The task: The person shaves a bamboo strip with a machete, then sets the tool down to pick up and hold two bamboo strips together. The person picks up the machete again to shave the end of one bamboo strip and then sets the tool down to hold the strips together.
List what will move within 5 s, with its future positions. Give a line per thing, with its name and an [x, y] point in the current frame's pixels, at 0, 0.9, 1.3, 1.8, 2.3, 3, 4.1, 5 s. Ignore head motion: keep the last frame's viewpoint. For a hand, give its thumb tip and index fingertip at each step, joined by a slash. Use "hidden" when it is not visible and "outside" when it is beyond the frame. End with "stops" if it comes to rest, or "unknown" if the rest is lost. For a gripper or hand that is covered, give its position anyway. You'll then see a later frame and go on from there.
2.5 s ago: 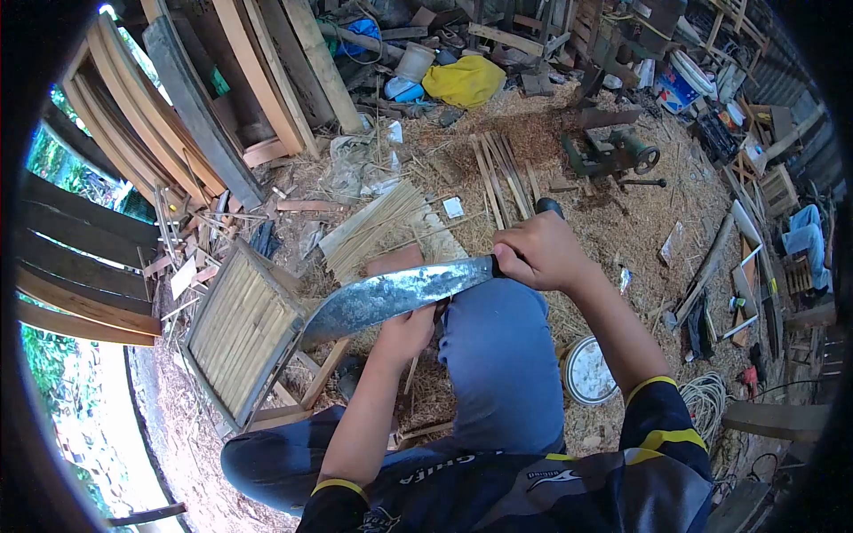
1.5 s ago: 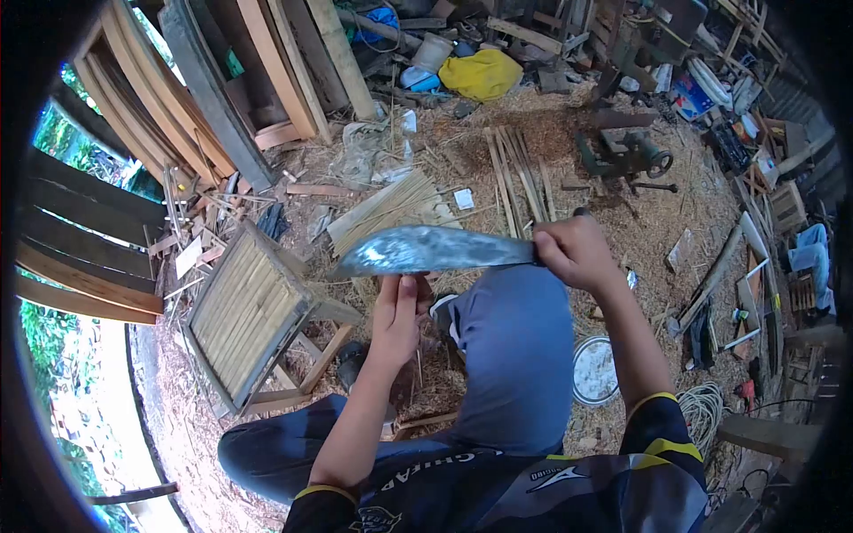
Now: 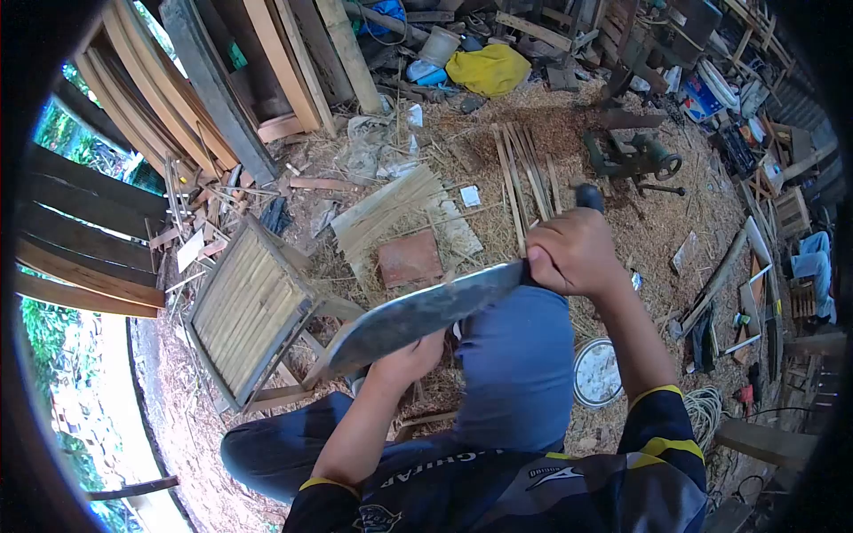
machete with black handle: [453, 301] [457, 283] [458, 284] [460, 296] [494, 269] [448, 293] [477, 256] [449, 284]
left hand: [436, 320]/[431, 303] [452, 287]/[453, 280] [457, 291]/[457, 281] [453, 298]/[457, 290] [398, 309]/[407, 309] [451, 286]/[450, 283] [408, 337]/[418, 335] [446, 289]/[448, 278]
right hand: [533, 247]/[546, 250] [532, 253]/[543, 255] [532, 252]/[543, 254] [529, 254]/[544, 257] [567, 263]/[573, 273] [523, 255]/[534, 255] [553, 248]/[564, 259] [523, 251]/[533, 252]

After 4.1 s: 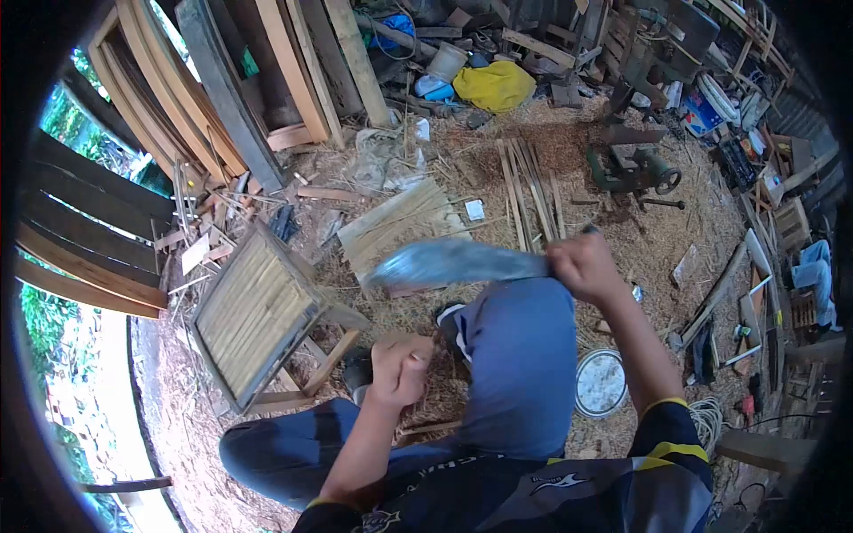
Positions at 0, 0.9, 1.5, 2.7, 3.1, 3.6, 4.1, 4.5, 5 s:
machete with black handle: [482, 263] [455, 288] [458, 298] [452, 280] [451, 283] [451, 284] [489, 256] [487, 270] [461, 289]
left hand: [416, 337]/[425, 336] [452, 294]/[454, 284] [446, 312]/[445, 299] [448, 286]/[451, 274] [447, 292]/[450, 275] [457, 294]/[457, 274] [424, 327]/[419, 315] [460, 277]/[467, 278] [458, 294]/[468, 281]
right hand: [555, 255]/[565, 266] [527, 257]/[536, 258] [526, 260]/[538, 262] [527, 256]/[539, 259] [527, 258]/[536, 259] [526, 258]/[537, 261] [558, 258]/[565, 269] [561, 260]/[572, 268] [538, 259]/[545, 261]

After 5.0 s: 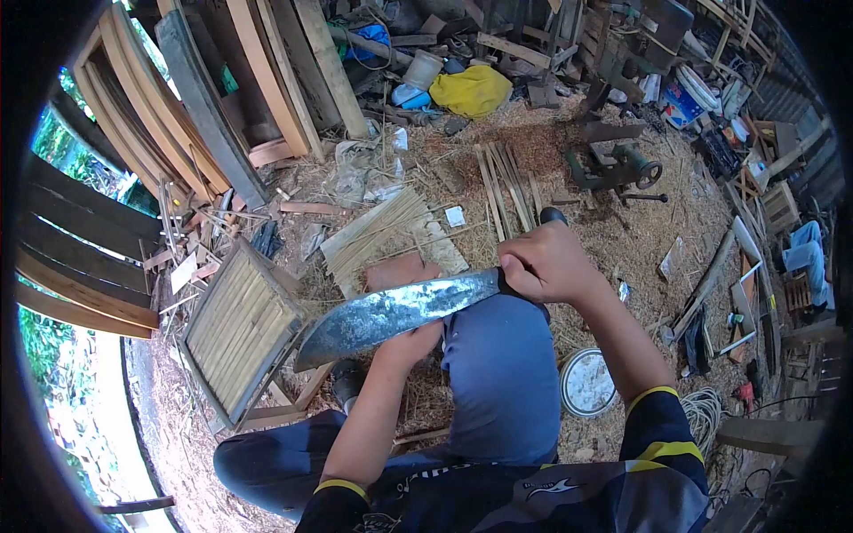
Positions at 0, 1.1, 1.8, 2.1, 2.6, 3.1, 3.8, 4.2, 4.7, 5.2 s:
machete with black handle: [432, 298] [424, 296] [423, 302] [427, 313] [456, 278] [430, 301] [431, 302] [437, 295] [460, 184] [283, 176]
thin bamboo strip: hidden hidden hidden hidden hidden hidden hidden hidden [322, 302] [216, 360]
left hand: [433, 302]/[443, 289] [436, 290]/[432, 280] [432, 299]/[426, 291] [433, 305]/[429, 296] [399, 295]/[405, 295] [435, 293]/[440, 288] [438, 302]/[440, 294] [427, 320]/[427, 312] [290, 266]/[311, 260] [161, 292]/[169, 281]
right hand: [507, 265]/[516, 266] [491, 261]/[508, 265] [490, 264]/[508, 268] [490, 266]/[506, 268] [528, 263]/[540, 274] [498, 262]/[512, 266] [503, 265]/[517, 267] [507, 263]/[521, 268] [538, 213]/[551, 239] [327, 181]/[361, 239]

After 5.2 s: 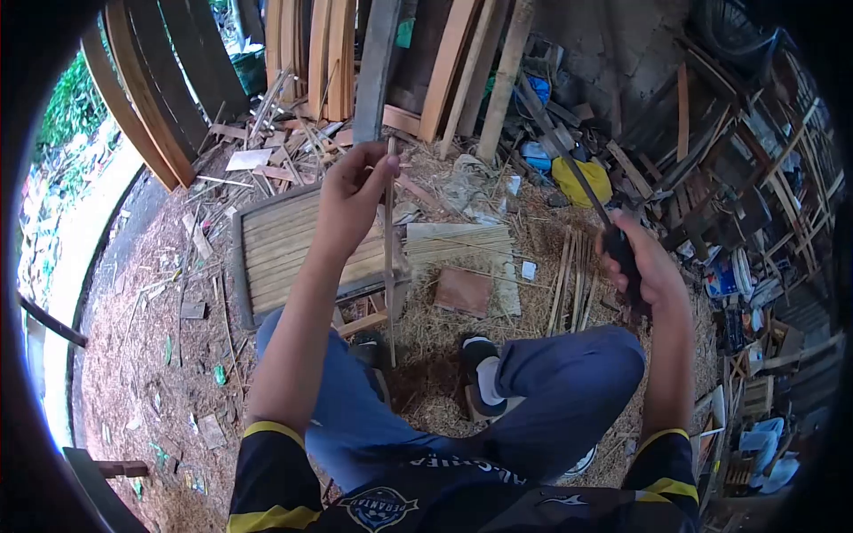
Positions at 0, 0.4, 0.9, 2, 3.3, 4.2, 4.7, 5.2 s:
machete with black handle: [581, 180] [458, 184] [476, 189] [523, 260] [518, 300] [594, 278] [640, 293] [722, 327]
thin bamboo strip: [389, 256] [368, 250] [401, 232] [433, 235] [419, 235] [415, 275] [466, 292] [526, 321]
left hand: [390, 157]/[395, 156] [324, 143]/[340, 139] [323, 132]/[329, 139] [409, 179]/[405, 171] [380, 197]/[377, 179] [293, 241]/[289, 236] [316, 253]/[313, 254] [375, 289]/[368, 298]
right hand: [616, 209]/[603, 250] [474, 231]/[484, 256] [463, 277]/[480, 268] [488, 303]/[496, 304] [489, 341]/[490, 346] [528, 310]/[529, 316] [568, 320]/[570, 328] [649, 337]/[653, 349]

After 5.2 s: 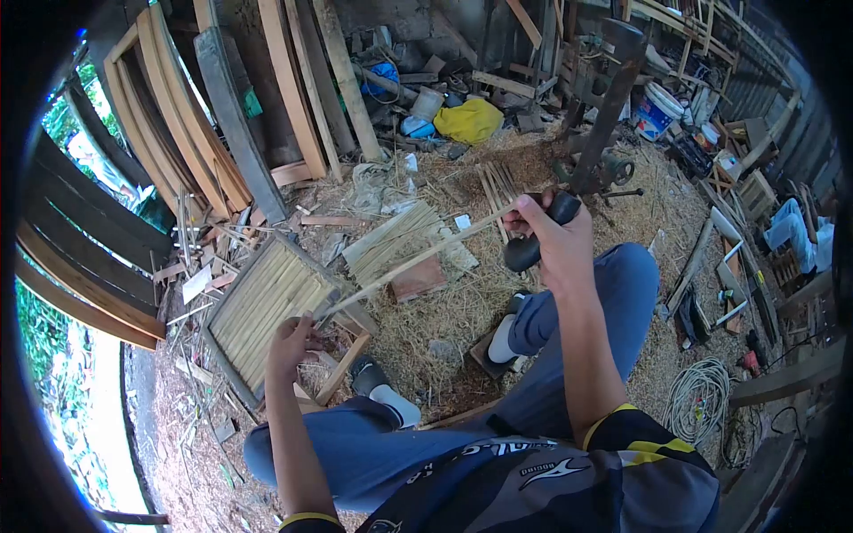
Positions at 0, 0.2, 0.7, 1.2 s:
machete with black handle: [596, 137] [578, 132] [449, 146] [388, 178]
thin bamboo strip: [417, 260] [456, 268] [396, 329] [334, 325]
left hand: [308, 312]/[312, 324] [308, 307]/[308, 313] [392, 315]/[392, 297] [318, 294]/[313, 283]
right hand: [524, 198]/[541, 206] [521, 200]/[541, 205] [423, 253]/[444, 241] [375, 282]/[395, 273]

